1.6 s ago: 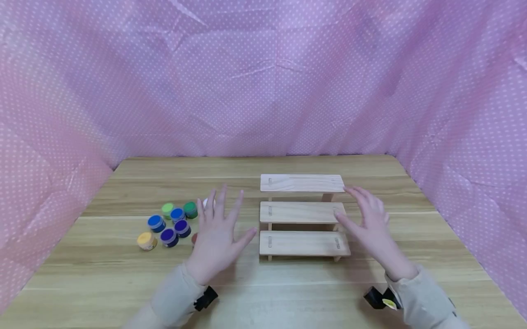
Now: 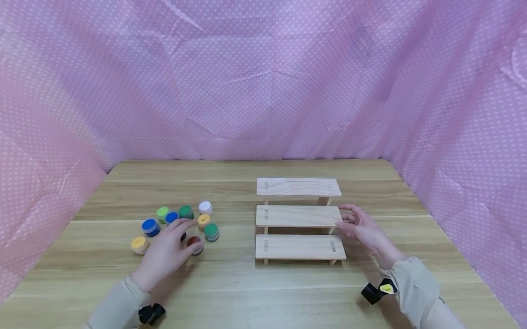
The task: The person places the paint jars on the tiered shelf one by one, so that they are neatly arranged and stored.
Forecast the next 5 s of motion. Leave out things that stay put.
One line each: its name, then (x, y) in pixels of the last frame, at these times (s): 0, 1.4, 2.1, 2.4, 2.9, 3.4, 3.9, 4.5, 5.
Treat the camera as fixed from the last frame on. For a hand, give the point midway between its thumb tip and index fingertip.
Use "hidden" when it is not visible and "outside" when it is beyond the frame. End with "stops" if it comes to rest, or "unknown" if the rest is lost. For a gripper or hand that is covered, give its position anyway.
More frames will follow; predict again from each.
red-brown paint jar: (195, 245) (195, 244) (194, 244) (195, 238) (201, 225) (220, 217) (243, 204) (275, 193) (297, 183)
left hand: (196, 235) (195, 247) (196, 246) (196, 238) (203, 225) (221, 216) (245, 203) (279, 192) (302, 183)

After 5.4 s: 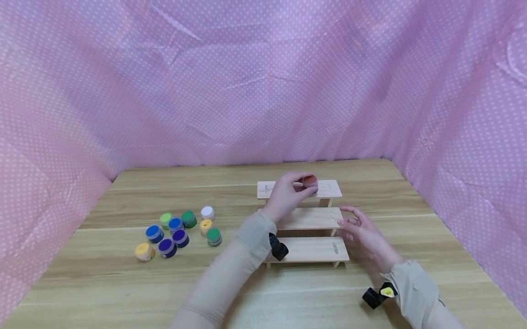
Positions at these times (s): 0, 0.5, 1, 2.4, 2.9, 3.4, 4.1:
left hand: (315, 182) (321, 180) (322, 179) (294, 184) (264, 203) (232, 219) (209, 240)

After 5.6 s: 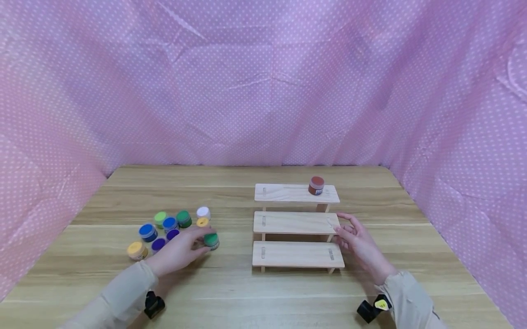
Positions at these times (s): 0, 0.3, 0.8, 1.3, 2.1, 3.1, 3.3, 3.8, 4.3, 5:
green paint jar: (212, 241) (214, 243) (215, 243) (217, 243) (221, 230) (236, 214) (242, 208) (259, 195) (275, 187) (289, 188)
left hand: (209, 243) (211, 245) (214, 248) (216, 246) (220, 232) (234, 214) (241, 209) (257, 194) (276, 187) (290, 187)

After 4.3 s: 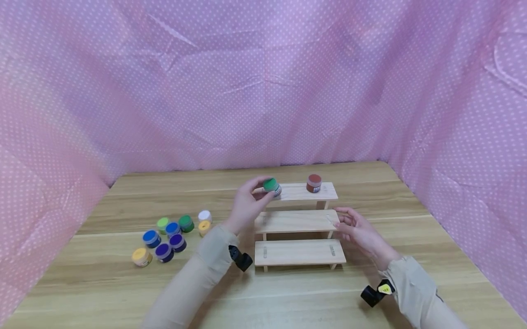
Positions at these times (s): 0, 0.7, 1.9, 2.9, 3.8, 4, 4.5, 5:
green paint jar: (273, 187) (287, 187) (296, 183) stops
left hand: (274, 187) (288, 187) (300, 182) (300, 184) (275, 178) (264, 180) (240, 188) (225, 193)

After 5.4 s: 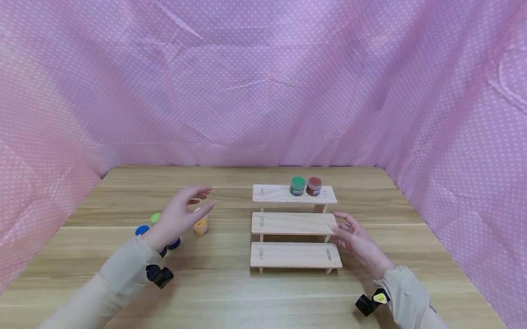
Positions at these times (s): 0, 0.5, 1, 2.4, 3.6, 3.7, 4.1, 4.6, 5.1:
left hand: (208, 198) (193, 205) (194, 212) (201, 225) stops

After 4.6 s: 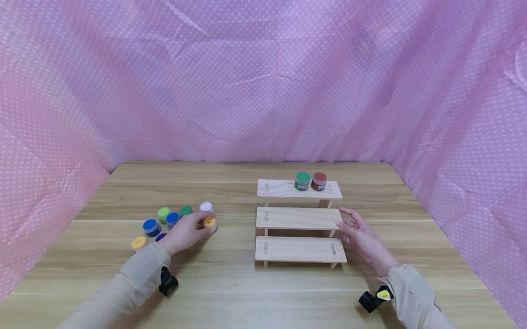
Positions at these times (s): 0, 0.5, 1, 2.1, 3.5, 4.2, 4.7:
yellow paint jar: (210, 224) (211, 222) (214, 216) (235, 197) (268, 183) (275, 182) (280, 180)
left hand: (210, 224) (211, 221) (213, 214) (235, 196) (269, 182) (277, 182) (283, 180)

